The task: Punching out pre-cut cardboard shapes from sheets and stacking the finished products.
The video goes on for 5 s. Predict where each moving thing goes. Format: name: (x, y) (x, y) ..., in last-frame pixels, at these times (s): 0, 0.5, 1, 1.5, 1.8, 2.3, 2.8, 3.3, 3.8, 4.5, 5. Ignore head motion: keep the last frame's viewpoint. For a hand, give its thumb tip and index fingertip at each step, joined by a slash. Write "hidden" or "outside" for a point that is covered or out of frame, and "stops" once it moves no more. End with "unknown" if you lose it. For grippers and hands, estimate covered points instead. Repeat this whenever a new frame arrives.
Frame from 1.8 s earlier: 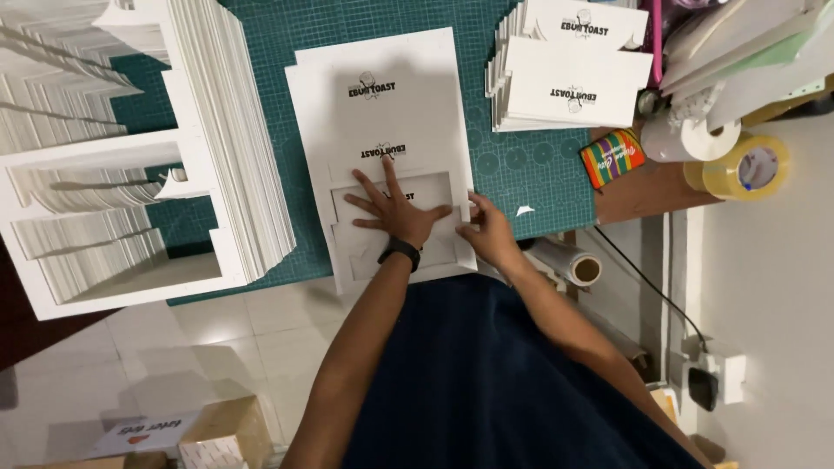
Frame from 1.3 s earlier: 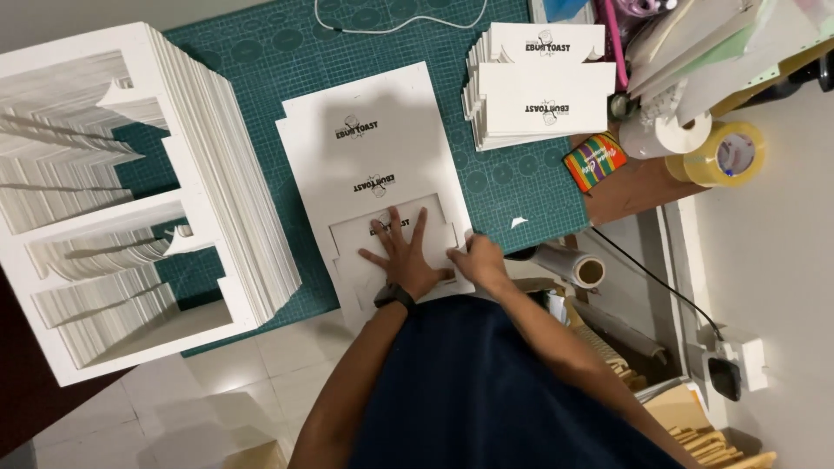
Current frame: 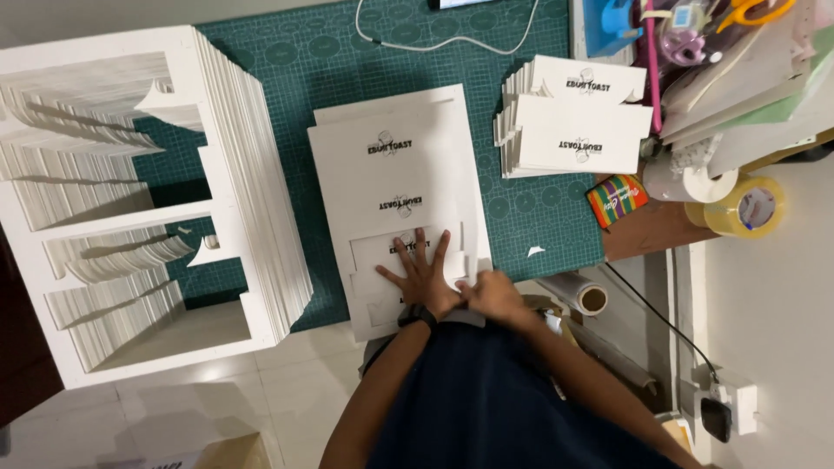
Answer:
bunch of white printed cardboard cutouts: (407, 274) (407, 272) (412, 272) (413, 275) (413, 273) (414, 274) (415, 275) (417, 276) (417, 272) (424, 269) (415, 264)
left hand: (460, 291)/(445, 232) (469, 294)/(445, 233) (449, 285)/(445, 233) (452, 291)/(444, 240) (367, 319)/(337, 300) (374, 304)/(347, 303) (375, 306)/(368, 307) (377, 306)/(375, 321) (370, 294)/(374, 312) (386, 310)/(374, 333) (376, 298)/(370, 327)
right hand: (456, 285)/(477, 293) (464, 283)/(480, 290) (459, 274)/(461, 283) (459, 276)/(465, 280) (461, 276)/(465, 281) (468, 273)/(473, 279) (384, 290)/(395, 307) (367, 296)/(386, 308) (376, 321)/(403, 323) (392, 307)/(400, 311) (386, 316)/(396, 316)

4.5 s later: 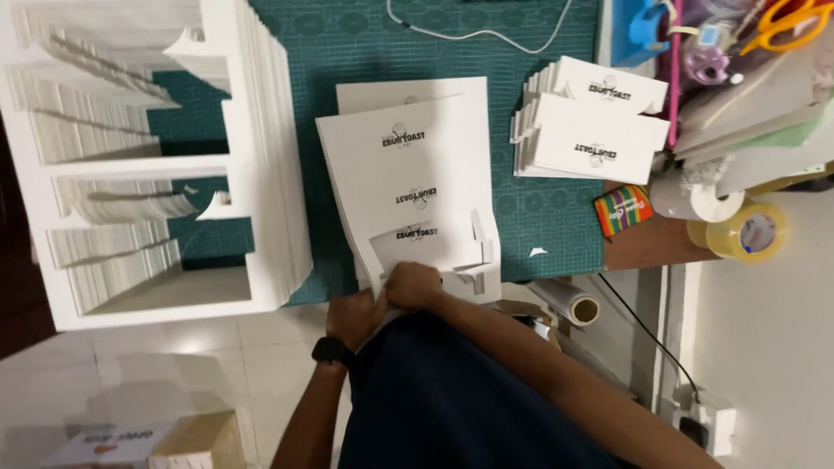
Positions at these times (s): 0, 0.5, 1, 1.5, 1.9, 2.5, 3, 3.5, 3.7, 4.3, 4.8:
bunch of white die-cut cardboard sheets: (410, 211) (421, 200) (423, 196) (413, 208) (429, 205) (428, 197) (409, 176) (433, 186) (426, 191) (445, 192) (445, 192)
bunch of white printed cardboard cutouts: (427, 257) (421, 250) (416, 254) (422, 257) (422, 257) (412, 254) (412, 267) (373, 350) (346, 413) (474, 292) (505, 278)
left hand: (385, 293)/(371, 314) (377, 279)/(367, 307) (377, 263)/(361, 294) (321, 284)/(357, 300) (400, 293)/(404, 298) (409, 278)/(411, 285) (410, 296)/(400, 296) (363, 381)/(354, 379) (351, 448)/(344, 447) (432, 294)/(386, 288) (484, 291)/(448, 251)
right hand: (392, 291)/(399, 296) (386, 298)/(395, 299) (380, 300)/(390, 286) (388, 337)/(395, 302) (407, 326)/(398, 297) (409, 297)/(402, 279) (420, 241)/(411, 230) (413, 296)/(407, 275) (413, 332)/(398, 305) (494, 276)/(500, 278) (537, 263)/(535, 264)

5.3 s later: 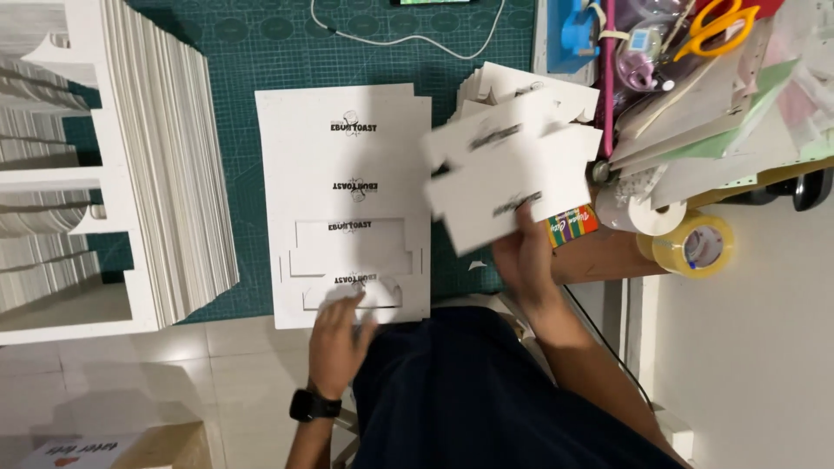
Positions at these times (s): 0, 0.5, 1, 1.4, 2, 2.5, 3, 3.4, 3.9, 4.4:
bunch of white die-cut cardboard sheets: (349, 206) (349, 211) (348, 213) (340, 212) (373, 267) (375, 331) (334, 219) (339, 212) (349, 211) (347, 207)
bunch of white printed cardboard cutouts: (511, 173) (536, 138) (527, 131) stops
left hand: (375, 318)/(364, 294) (365, 322)/(370, 308) (361, 330)/(370, 315) (349, 306)/(354, 291) (348, 400)/(377, 265) outside/(350, 349) (269, 144)/(274, 137) (290, 199)/(275, 174) (299, 282)/(272, 262) (294, 280)/(263, 256)
right hand: (521, 206)/(524, 182) (537, 170)/(545, 161) (514, 189)/(502, 205) (481, 242)/(474, 245) (413, 302)/(448, 226) (426, 284)/(417, 259) (390, 251)/(391, 254) (393, 243)/(401, 242) (404, 229)/(422, 237) (415, 229)/(428, 236)

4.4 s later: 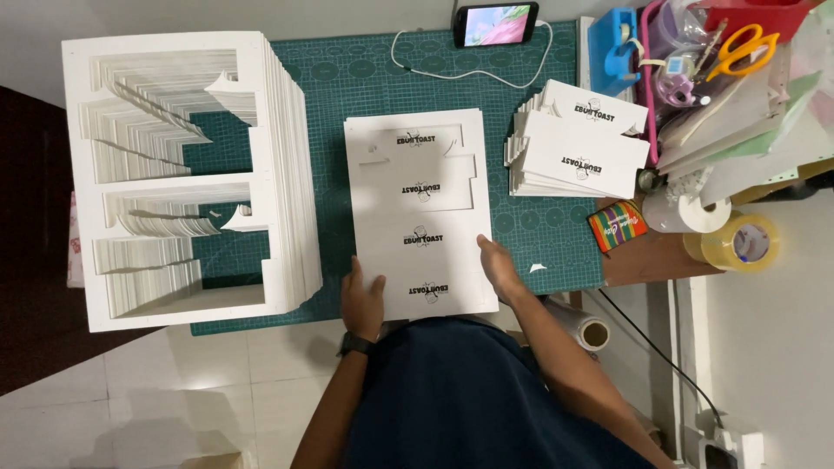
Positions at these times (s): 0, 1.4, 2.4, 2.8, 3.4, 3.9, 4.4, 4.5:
left hand: (383, 278)/(353, 258) (382, 323)/(362, 282) (380, 274)/(360, 267) (387, 271)/(364, 263) (385, 295)/(366, 305) (382, 292)/(370, 302) (393, 288)/(364, 294) (386, 299)/(365, 297)
right hand: (484, 233)/(490, 243) (489, 319)/(468, 266) (459, 288)/(461, 258) (387, 282)/(399, 292) (388, 303)/(405, 302) (388, 300)/(401, 301) (393, 296)/(406, 297) (427, 285)/(438, 293)

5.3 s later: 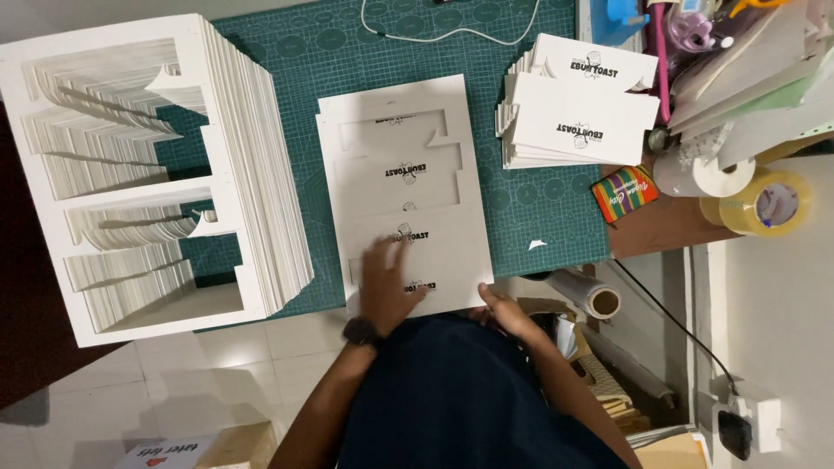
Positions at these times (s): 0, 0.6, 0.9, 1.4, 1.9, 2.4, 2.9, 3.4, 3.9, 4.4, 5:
left hand: (425, 286)/(405, 234) (457, 290)/(455, 215) (456, 293)/(453, 215) (449, 226)/(386, 189) (452, 220)/(378, 190) (449, 216)/(376, 190) (448, 210)/(375, 190) (452, 215)/(375, 190) (446, 213)/(376, 191) (448, 218)/(380, 188) (460, 261)/(423, 196)
right hand: (480, 281)/(476, 302) (475, 275)/(476, 307) (483, 288)/(491, 296) (466, 221)/(474, 217) (462, 223)/(475, 221) (464, 236)/(469, 233) (462, 240)/(468, 235) (453, 242)/(473, 240) (456, 246)/(475, 250) (462, 235)/(479, 245) (464, 230)/(473, 241)

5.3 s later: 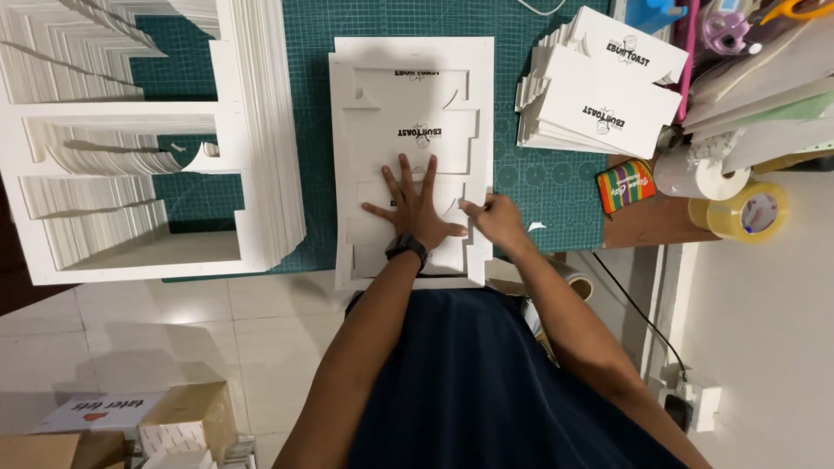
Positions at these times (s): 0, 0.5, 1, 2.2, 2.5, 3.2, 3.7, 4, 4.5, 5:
bunch of white die-cut cardboard sheets: (409, 176) (411, 174) (411, 172) (417, 181) (413, 183) (417, 182) (418, 182) (436, 180) (420, 177) (451, 174)
left hand: (467, 231)/(432, 157) (393, 203)/(363, 171) (348, 196)/(332, 189) (372, 212)/(364, 220) (369, 222)/(354, 225) (378, 217)/(364, 235) (370, 216)/(365, 227) (391, 232)/(384, 225) (378, 208)/(384, 224) (434, 213)/(434, 241)
right hand: (462, 204)/(468, 212) (471, 200)/(478, 206) (472, 203)/(497, 175) (374, 208)/(387, 222) (371, 211)/(383, 221) (371, 211)/(381, 219) (371, 210)/(381, 219) (371, 204)/(389, 214) (419, 242)/(410, 230) (482, 220)/(482, 163)

